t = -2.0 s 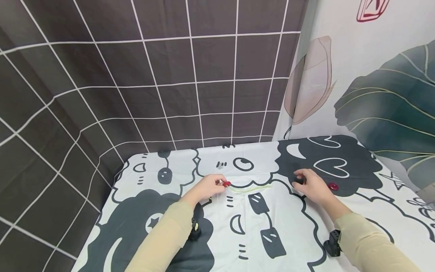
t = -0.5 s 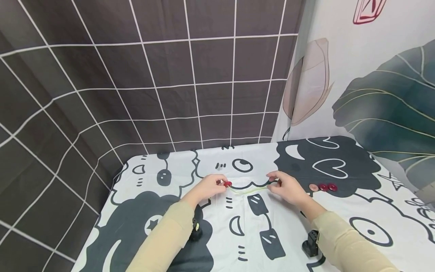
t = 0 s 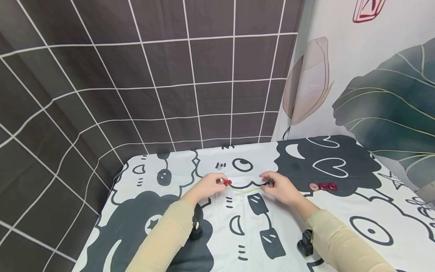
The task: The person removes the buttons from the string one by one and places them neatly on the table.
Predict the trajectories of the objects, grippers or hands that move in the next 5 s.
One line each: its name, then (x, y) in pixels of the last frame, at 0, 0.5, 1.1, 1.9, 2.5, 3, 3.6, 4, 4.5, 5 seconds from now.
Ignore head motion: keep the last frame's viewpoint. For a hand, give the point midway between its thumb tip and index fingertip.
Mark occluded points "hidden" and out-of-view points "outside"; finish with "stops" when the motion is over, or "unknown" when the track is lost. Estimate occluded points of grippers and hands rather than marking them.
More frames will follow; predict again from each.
light green string: (247, 191) (246, 191) (241, 192) (238, 192) (238, 191) (240, 190) (240, 189) (241, 189) (242, 186) (235, 186)
bright red button: (228, 182) (229, 182) (230, 182) (231, 183) (232, 184) (233, 185) (233, 186) (234, 186) (236, 184) (238, 184)
left hand: (230, 187) (231, 186) (232, 186) (233, 187) (235, 188) stops
right hand: (264, 183) (256, 186) (248, 186) (241, 188) (239, 188) (237, 189) (235, 189) (236, 188) (239, 187) (241, 188)

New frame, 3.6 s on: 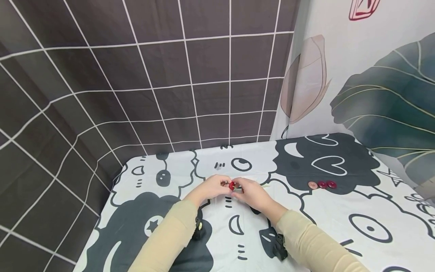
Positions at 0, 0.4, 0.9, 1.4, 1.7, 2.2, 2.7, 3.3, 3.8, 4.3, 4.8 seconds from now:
light green string: (239, 189) (240, 188) (240, 186) (234, 186) (235, 187) (239, 187) (242, 187) (244, 186) (245, 185) stops
bright red button: (232, 186) (233, 186) (234, 184) (237, 184) (241, 184) (248, 183) (253, 182) (256, 180) (260, 180) (263, 181) (266, 180)
right hand: (234, 189) (235, 188) (238, 186) (240, 188) (243, 188) (250, 186) (256, 186) (259, 184) (263, 183) (266, 184) (270, 184)

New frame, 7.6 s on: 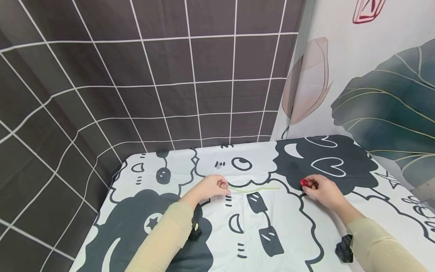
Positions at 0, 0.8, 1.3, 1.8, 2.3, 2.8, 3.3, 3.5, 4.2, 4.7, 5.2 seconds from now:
bright red button: (304, 182) (313, 187) (315, 189) (315, 191) (315, 192) (313, 192) hidden hidden hidden (315, 193) (315, 193)
right hand: (309, 186) (320, 191) (320, 195) (320, 196) (321, 196) (322, 193) (310, 186) (304, 184) (286, 183) (274, 184) (263, 184)

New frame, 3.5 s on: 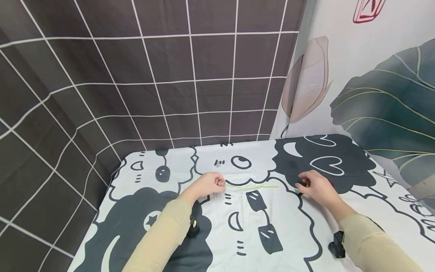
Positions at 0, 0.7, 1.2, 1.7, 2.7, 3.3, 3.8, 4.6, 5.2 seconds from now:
light green string: (253, 188) (253, 188) (251, 189) (248, 189) (241, 185) (236, 185) (239, 187) stops
left hand: (226, 188) (226, 188) (228, 188) (230, 188) (231, 188) stops
right hand: (303, 183) (285, 182) (273, 182) (262, 183) (242, 186) (238, 187) stops

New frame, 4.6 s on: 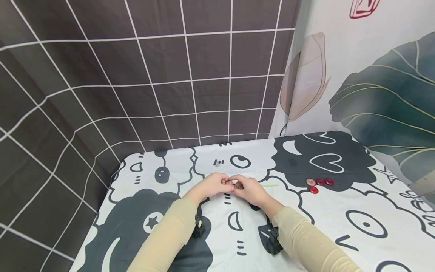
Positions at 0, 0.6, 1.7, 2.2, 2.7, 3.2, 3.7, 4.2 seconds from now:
light green string: (238, 186) (241, 186) (238, 184) (239, 184) (242, 184) (243, 183) (245, 183) (248, 182)
small brown button: (233, 183) (236, 183) (245, 183) (248, 182) (252, 181) (256, 181) (260, 181) (263, 180)
right hand: (233, 186) (235, 186) (247, 185) (250, 184) (254, 184) (257, 183) (260, 184) (265, 184)

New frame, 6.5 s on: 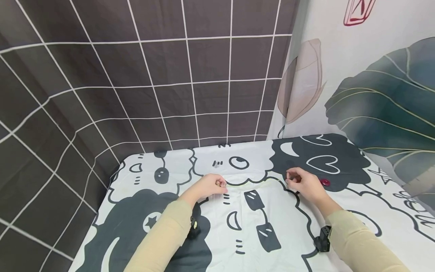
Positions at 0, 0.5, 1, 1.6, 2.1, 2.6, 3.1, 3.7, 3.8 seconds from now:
small brown button: (290, 178) (304, 179) (313, 181) (320, 185) (322, 189) (321, 189) hidden hidden hidden
right hand: (292, 178) (306, 179) (316, 183) (325, 189) (326, 193) (325, 191) (324, 186) (299, 181) (296, 180)

